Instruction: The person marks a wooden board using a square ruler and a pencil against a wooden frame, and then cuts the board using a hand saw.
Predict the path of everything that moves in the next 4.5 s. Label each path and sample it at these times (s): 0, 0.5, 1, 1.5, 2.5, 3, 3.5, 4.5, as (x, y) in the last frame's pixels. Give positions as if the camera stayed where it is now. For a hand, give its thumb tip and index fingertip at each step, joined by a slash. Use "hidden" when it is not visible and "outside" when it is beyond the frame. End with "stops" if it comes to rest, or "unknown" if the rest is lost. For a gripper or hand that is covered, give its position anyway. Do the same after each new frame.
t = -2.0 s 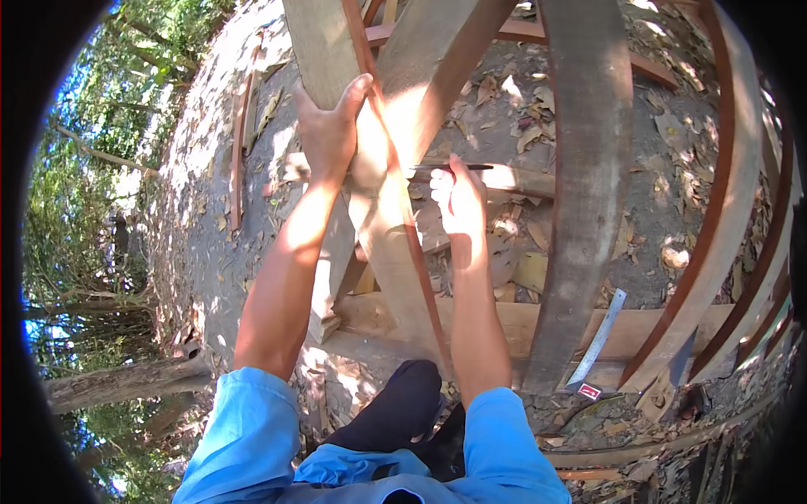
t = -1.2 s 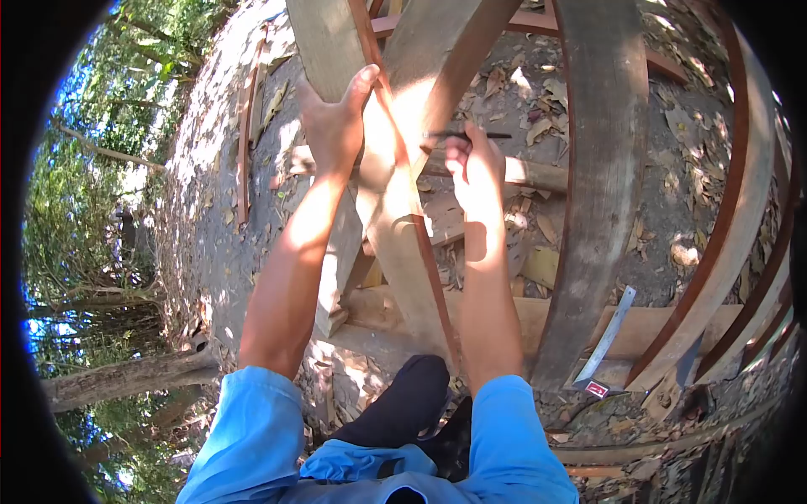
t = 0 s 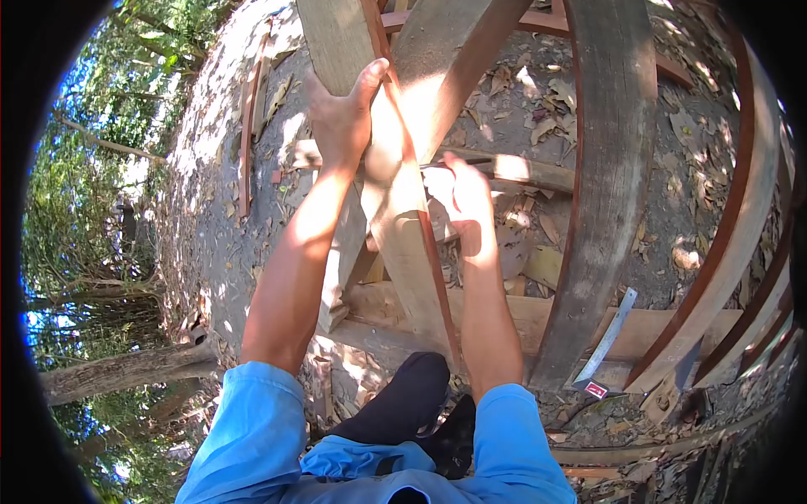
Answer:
long wooden board with reddish edge: (383, 145) (382, 169) (386, 147) (358, 44) stops
black pencil: (456, 163) (621, 364) (617, 365) (589, 399) (374, 214) (320, 113) (417, 183) (376, 36)
metal square ruler with red-labelled handle: (604, 343) (604, 343) (625, 359) (576, 401) (343, 227) (316, 140) (328, 118) (341, 121)
left hand: (387, 67)/(324, 67) (386, 74)/(342, 65) (379, 72)/(313, 70) (362, 72)/(306, 66) (332, 82)/(309, 75) (303, 170)/(326, 172) (314, 154)/(334, 159) (326, 155)/(340, 145)
right hand: (448, 155)/(436, 161) (613, 356)/(617, 362) (606, 359)/(613, 365) (571, 373)/(573, 385) (347, 206)/(376, 244) (304, 126)/(323, 147) (396, 186)/(411, 197) (347, 40)/(369, 45)

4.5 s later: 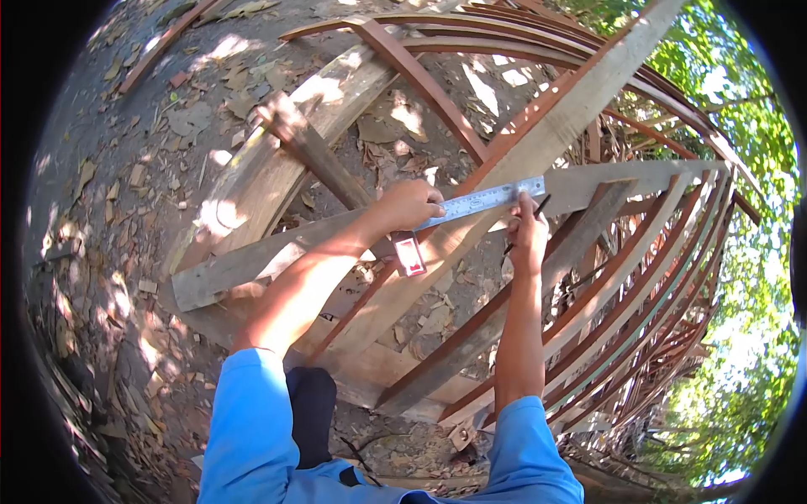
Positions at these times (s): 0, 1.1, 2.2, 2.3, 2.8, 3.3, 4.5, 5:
black pencil: (535, 214) (541, 203) (458, 274) (458, 274) (459, 274) (460, 274) hidden hidden
left hand: (441, 215)/(437, 208) (467, 205)/(454, 197) (467, 201)/(460, 196) (466, 203)/(459, 198) (465, 202)/(458, 198) (466, 202)/(458, 198) (451, 208)/(456, 205) (449, 215)/(456, 212)
right hand: (525, 195)/(517, 199) (525, 189)/(525, 198) (442, 269)/(445, 264) (443, 268)/(442, 271) (443, 269)/(444, 268) (444, 269)/(445, 268) (459, 284)/(472, 279) (441, 258)/(452, 254)

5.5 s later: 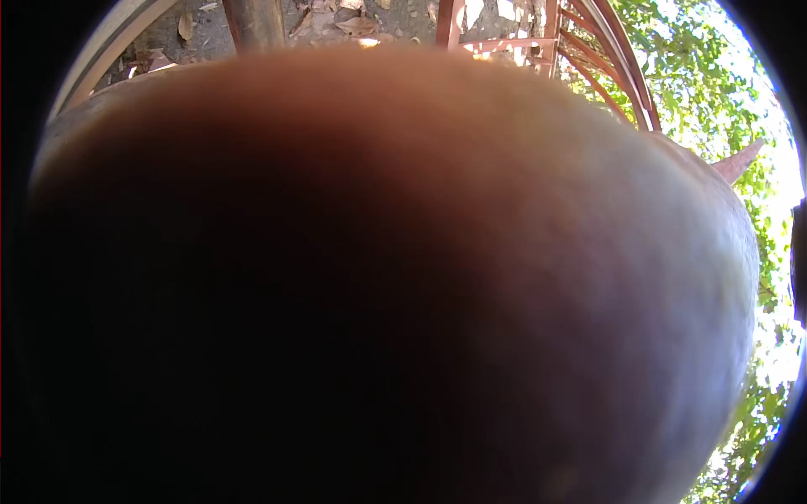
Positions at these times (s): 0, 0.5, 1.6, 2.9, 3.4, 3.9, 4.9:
black pencil: hidden hidden (475, 343) (620, 340) (625, 346) (598, 377) outside
metal square ruler with red-labelled handle: hidden hidden (562, 267) (632, 262) (632, 261) (628, 259) (681, 471)
left hand: (586, 258)/(583, 245) (588, 253)/(587, 242) (620, 249)/(607, 233) (641, 272)/(633, 235) (642, 274)/(628, 234) (637, 270)/(629, 230) (748, 364)/(707, 393)
right hand: (406, 216)/(414, 204) (433, 282)/(442, 266) (462, 322)/(474, 302) (635, 340)/(636, 308) (641, 342)/(645, 314) (626, 366)/(623, 331) outside

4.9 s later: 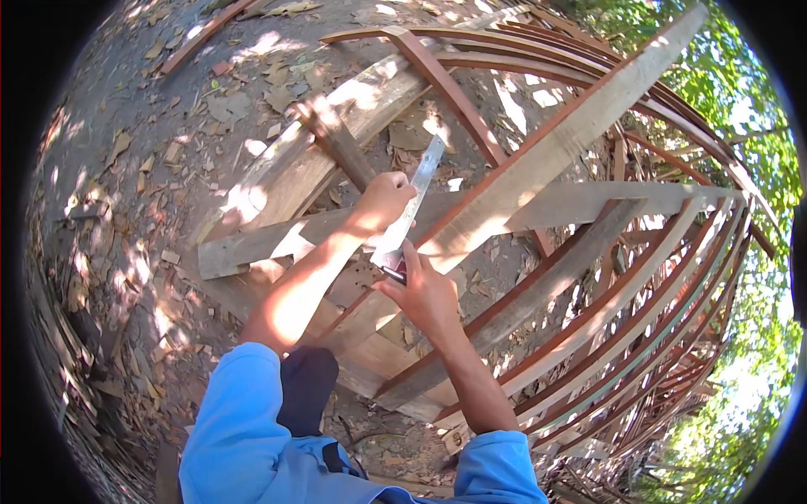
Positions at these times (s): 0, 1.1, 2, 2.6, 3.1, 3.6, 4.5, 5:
black pencil: (395, 275) (560, 192) (558, 202) (556, 210) (482, 282) (432, 188) (424, 201) (427, 192)
metal square ruler with red-labelled handle: (406, 212) (495, 184) (490, 191) (487, 191) (501, 192) (515, 190) (514, 190) (538, 184)
left hand: (417, 189)/(409, 201) (446, 209)/(448, 202) (446, 211)/(447, 205) (442, 210)/(446, 203) stops
right hand: (382, 285)/(405, 243) (537, 190)/(537, 204) (532, 199)/(530, 211) (526, 201)/(533, 215) (469, 270)/(471, 261) (425, 197)/(429, 194) (423, 205)/(429, 202) (431, 196)/(436, 195)

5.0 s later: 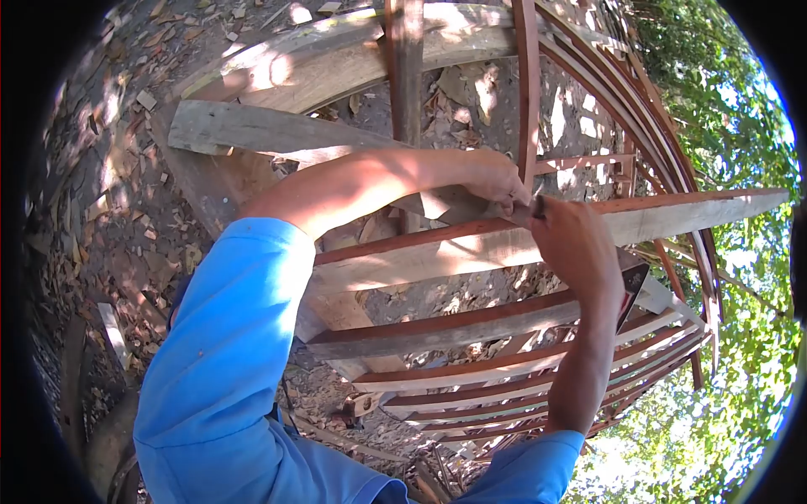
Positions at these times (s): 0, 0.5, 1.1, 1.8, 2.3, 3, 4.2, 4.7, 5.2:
long wooden board with reddish edge: (523, 239) (523, 239) (523, 239) (522, 234) (508, 237) (529, 223) (515, 250) stops
black pencil: (538, 208) (667, 481) hidden hidden hidden hidden hidden hidden hidden
metal square ruler with red-labelled handle: (625, 267) (495, 178) (213, 257) (256, 180) (263, 122) (264, 114) stops
left hand: (508, 210)/(514, 207) (378, 227)/(372, 219) (186, 317)/(187, 313) (253, 201)/(255, 198) (278, 182)/(263, 166) (345, 281)/(334, 251) (344, 284)/(336, 259) stops

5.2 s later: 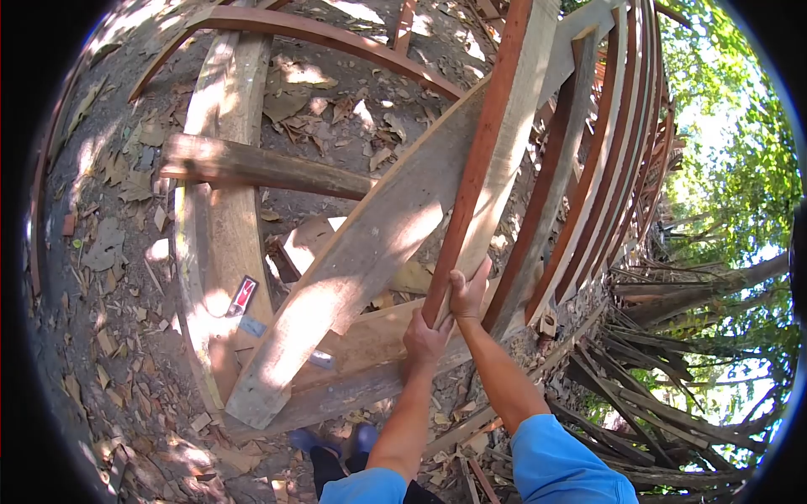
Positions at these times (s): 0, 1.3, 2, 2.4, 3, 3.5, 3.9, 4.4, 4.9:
long wooden board with reddish edge: (498, 141) (496, 143) (479, 111) (490, 84) (502, 131) (495, 119) (483, 124) (467, 120) (433, 189)
left hand: (451, 317)/(426, 313) (453, 316)/(426, 312) (448, 321)/(426, 318) (448, 317)/(423, 315) (455, 315)/(424, 318) (465, 319)/(433, 318) (489, 322)/(457, 327) (504, 321)/(483, 326) (423, 237)/(408, 240)
right hand: (449, 270)/(479, 251) (449, 272)/(478, 250) (445, 278)/(473, 257) (475, 256)/(488, 229) (494, 188)/(479, 195) (489, 187)/(477, 196) (495, 224)/(493, 221) (526, 336)/(522, 341) (504, 379)/(505, 376)

